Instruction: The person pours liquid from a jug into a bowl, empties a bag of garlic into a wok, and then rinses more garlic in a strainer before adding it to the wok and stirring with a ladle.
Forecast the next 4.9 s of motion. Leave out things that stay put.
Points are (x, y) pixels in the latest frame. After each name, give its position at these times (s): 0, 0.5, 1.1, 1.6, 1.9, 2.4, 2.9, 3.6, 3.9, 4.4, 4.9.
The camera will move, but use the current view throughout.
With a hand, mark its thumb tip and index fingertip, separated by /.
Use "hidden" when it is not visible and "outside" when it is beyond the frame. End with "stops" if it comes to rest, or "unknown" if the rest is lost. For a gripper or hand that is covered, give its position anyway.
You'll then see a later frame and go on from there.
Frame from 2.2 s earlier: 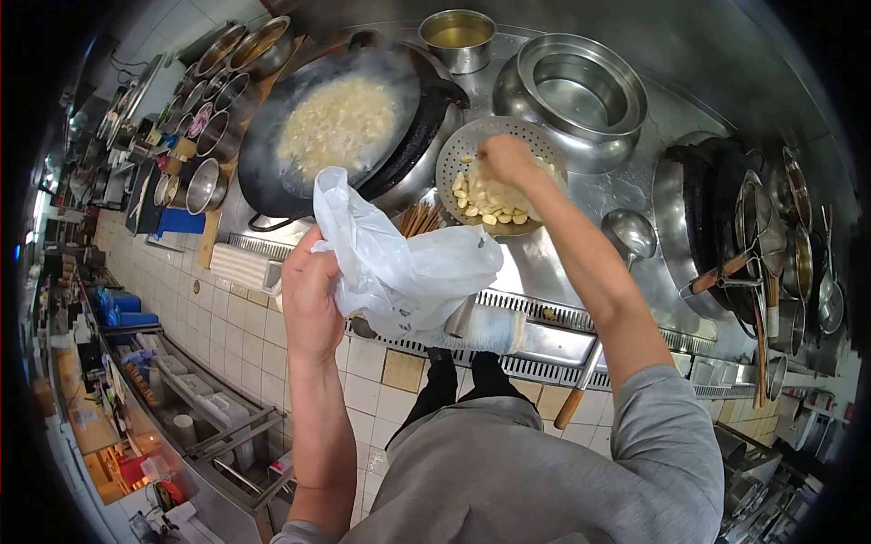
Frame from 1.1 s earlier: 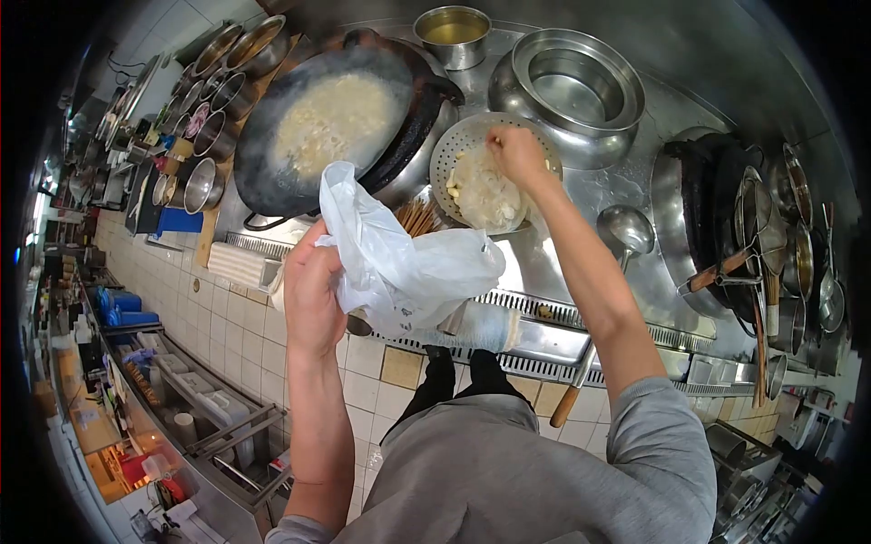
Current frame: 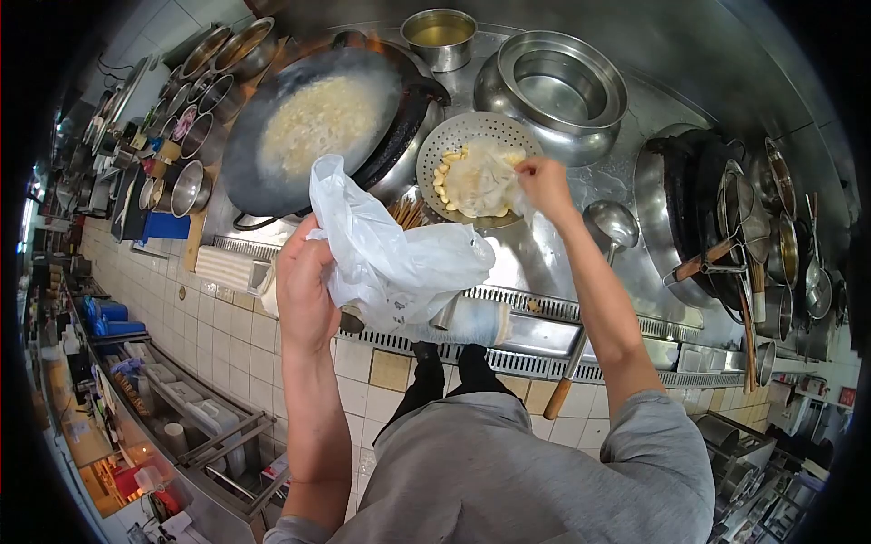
white plastic bag: (389, 258) (377, 255) (426, 191) (624, 296) (640, 518) outside outside outside outside outside outside
clear plastic bag: (487, 181) (507, 151) (497, 162) (637, 281) (554, 523) outside hidden hidden hidden hidden hidden
left hand: (328, 240)/(352, 208) (299, 236)/(322, 202) (398, 200)/(430, 188) (544, 268)/(556, 286) (618, 472)/(623, 471) outside outside outside outside outside outside
right hand: (523, 174)/(519, 167) (540, 146)/(536, 145) (470, 208)/(466, 201) (549, 416)/(581, 406) outside outside outside outside outside outside outside

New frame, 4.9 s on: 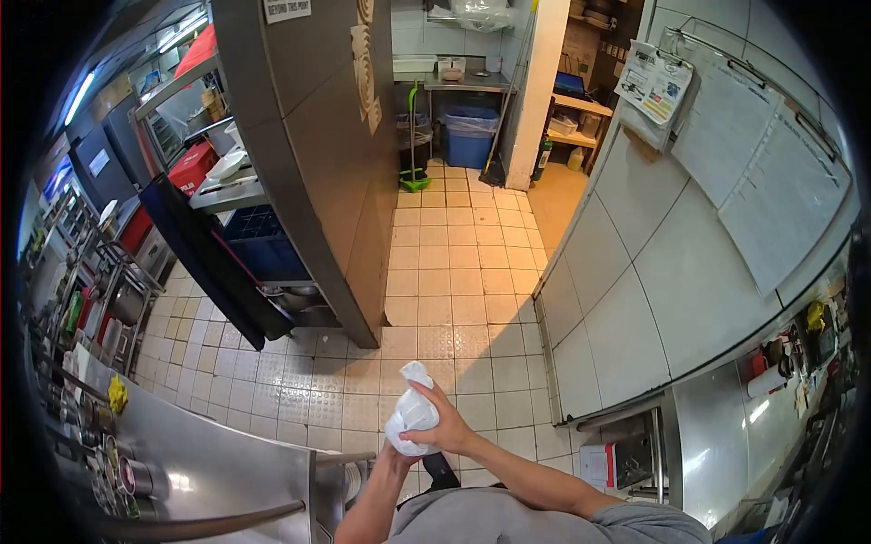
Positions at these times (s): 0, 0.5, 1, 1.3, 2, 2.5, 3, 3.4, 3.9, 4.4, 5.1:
white plastic bag: (412, 415) (411, 299) (444, 258) (459, 184) (446, 2) hidden hidden hidden hidden hidden hidden
left hand: (398, 403)/(421, 393) (409, 308)/(415, 303) (434, 258)/(449, 257) (442, 190)/(462, 183) (395, 425)/(388, 425) (418, 470)/(408, 473) (515, 536)/outside outside outside unknown
right hand: (406, 435)/(416, 384) (417, 305)/(419, 277) (460, 284)/(438, 246) (462, 209)/(452, 176) (529, 67)/(537, 58) (525, 320)/(541, 314) (455, 336)/(459, 319) (451, 497)/(435, 478) outside unknown

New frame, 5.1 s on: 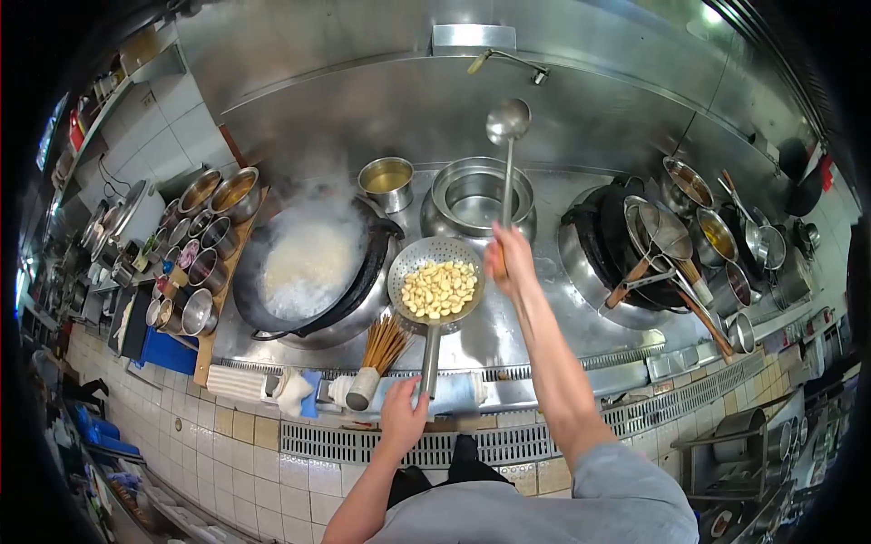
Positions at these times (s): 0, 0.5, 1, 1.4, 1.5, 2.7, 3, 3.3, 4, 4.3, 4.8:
perforated metal strainer: (435, 280) (436, 285) (435, 293) (431, 294) (435, 284) (431, 291) (433, 293) (436, 268) (448, 262) (404, 247) (261, 246)
peeled garlic cloves: (438, 290) (438, 289) (437, 296) (432, 302) (436, 292) (432, 299) (433, 301) (437, 277) (453, 265) (409, 248) (279, 264)
long metal ladle with wooden handle: (509, 174) (569, 191) (506, 230) (495, 230) (495, 238) (497, 249) (503, 309) (540, 291) (547, 331) (548, 323) (506, 325)
swivel faucet with yellowish tip: (501, 57) (545, 91) stops
left hand: (426, 397)/(420, 382) (435, 384)/(423, 360) (435, 366)/(438, 362) (425, 379)/(425, 373) (426, 372)/(427, 366) (423, 367)/(425, 361) (424, 366)/(426, 361) (414, 366)/(422, 357) (423, 364)/(433, 355) (361, 376)/(375, 362) (273, 342)/(264, 336)
right hand: (495, 227)/(498, 232) (573, 241)/(566, 227) (503, 260)/(508, 261) (512, 263)/(507, 265) (525, 286)/(510, 280) (525, 301)/(506, 291) (529, 383)/(528, 357) (563, 434)/(562, 387) (544, 472)/(560, 424) (535, 467)/(548, 421) (487, 470)/(506, 424)

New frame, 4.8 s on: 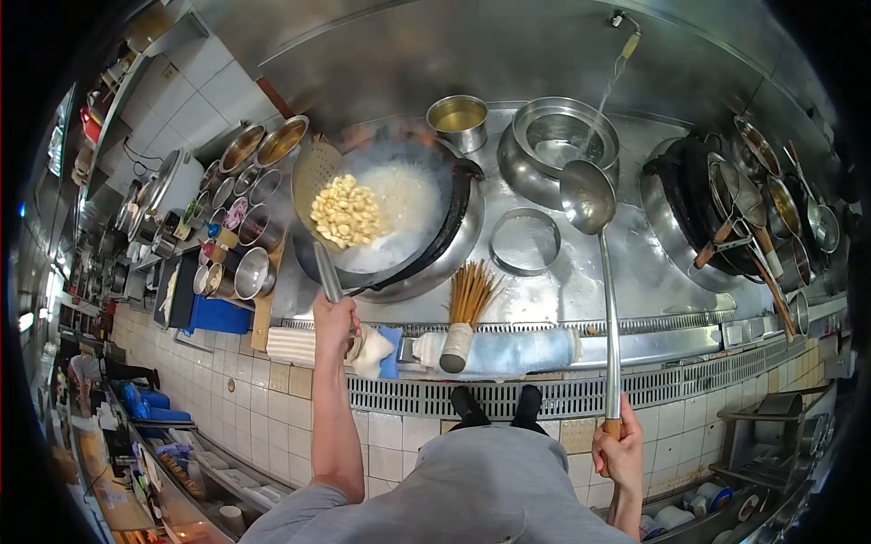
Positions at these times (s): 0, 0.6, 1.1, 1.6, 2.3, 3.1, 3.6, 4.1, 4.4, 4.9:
perforated metal strainer: (327, 194) (478, 204) (522, 231) (526, 220) stops
peeled garlic cloves: (346, 212) (365, 223) (365, 223) (365, 223) (365, 223) (365, 223) (358, 225) (371, 215) (374, 218) (368, 209)
long metal ladle with wooden handle: (608, 279) (542, 216) (596, 175) (609, 153) (582, 113) (577, 157) (449, 249) (366, 224) (337, 267) (365, 271)
left hand: (354, 303)/(343, 298) (456, 345)/(457, 325) (524, 317)/(514, 310) (565, 199)/(564, 204) (593, 84)/(592, 97) (581, 230)/(580, 239) (343, 359)/(345, 359) (317, 396)/(315, 394) (320, 393)/(319, 391) (360, 451)/(357, 454)
right hand: (601, 440)/(619, 390) (554, 391)/(573, 336) (600, 225)/(599, 217) (637, 228)/(627, 217) (586, 190)/(590, 197) (597, 258)/(602, 255) (548, 313)/(537, 298) (396, 289)/(399, 278) (378, 345)/(381, 320) (415, 358)/(421, 327)

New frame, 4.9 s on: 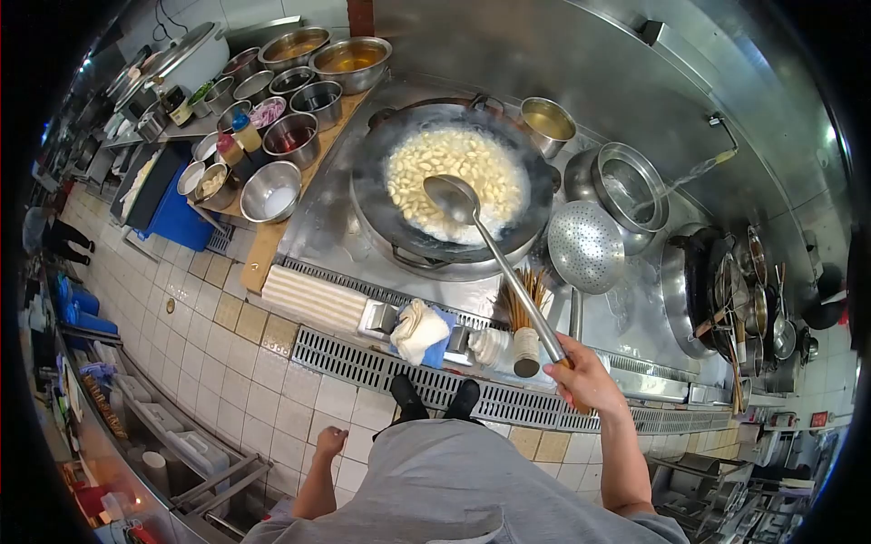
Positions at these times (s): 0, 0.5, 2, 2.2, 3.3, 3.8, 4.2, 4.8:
peeled garlic cloves: (452, 174) (439, 182) (446, 187) (432, 195) (451, 183) (448, 189) (442, 201) (455, 193)
long metal ladle with wooden handle: (499, 256) (500, 225) (522, 215) (499, 248) (515, 268) (530, 216) (507, 252) (654, 226)
left hand: (347, 431)/(340, 433) (347, 426)/(344, 427) (354, 456)/(353, 457) (358, 454)/(357, 456) (357, 450)/(357, 451) (342, 464)/(342, 464) (359, 456)/(358, 456) (363, 475)/(362, 473)
right hand: (548, 367)/(547, 334) (507, 307)/(507, 290) (524, 285)/(531, 260) (527, 320)/(520, 302) (567, 370)/(569, 331) (534, 286)/(538, 259) (535, 340)/(529, 310) (645, 252)/(644, 252)

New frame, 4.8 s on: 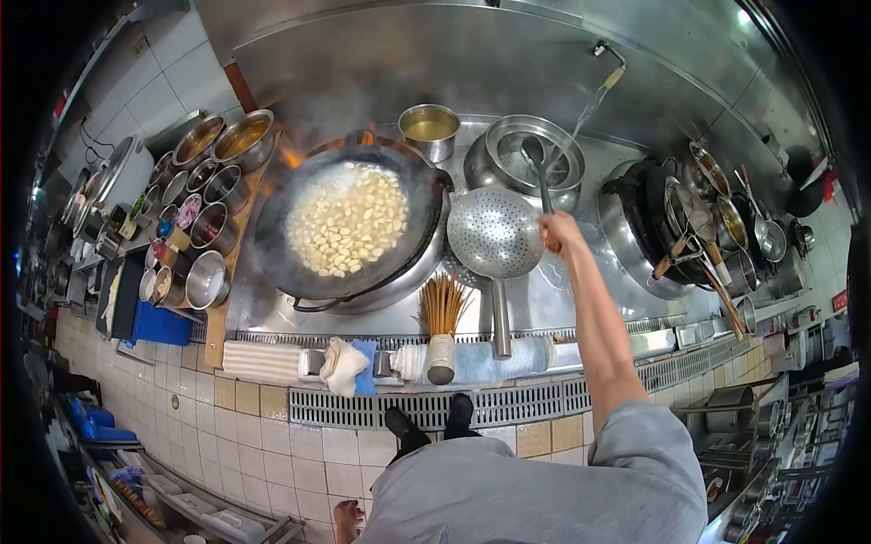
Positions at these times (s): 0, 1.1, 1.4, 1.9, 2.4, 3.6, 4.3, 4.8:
long metal ladle with wooden handle: (543, 184) (573, 203) (552, 199) (516, 234) (511, 321) (660, 318) (581, 202) (643, 248)
small steel bowl: (207, 280) (207, 280) (207, 280) (207, 280) (202, 280) (584, 294) (530, 243) (563, 250)
left hand: (357, 508)/(357, 507) (375, 494)/(373, 493) (368, 519)/(372, 519) (214, 342)/(221, 340) (200, 301)/(202, 300) (584, 270)/(584, 268) (505, 258)/(506, 258) (549, 240)/(547, 223)
right hand: (542, 214)/(541, 215) (578, 252)/(574, 238) (570, 213)/(578, 223) (578, 298)/(574, 306) (558, 413)/(539, 405) (649, 431)/(659, 395) (580, 229)/(577, 229) (663, 304)/(658, 296)

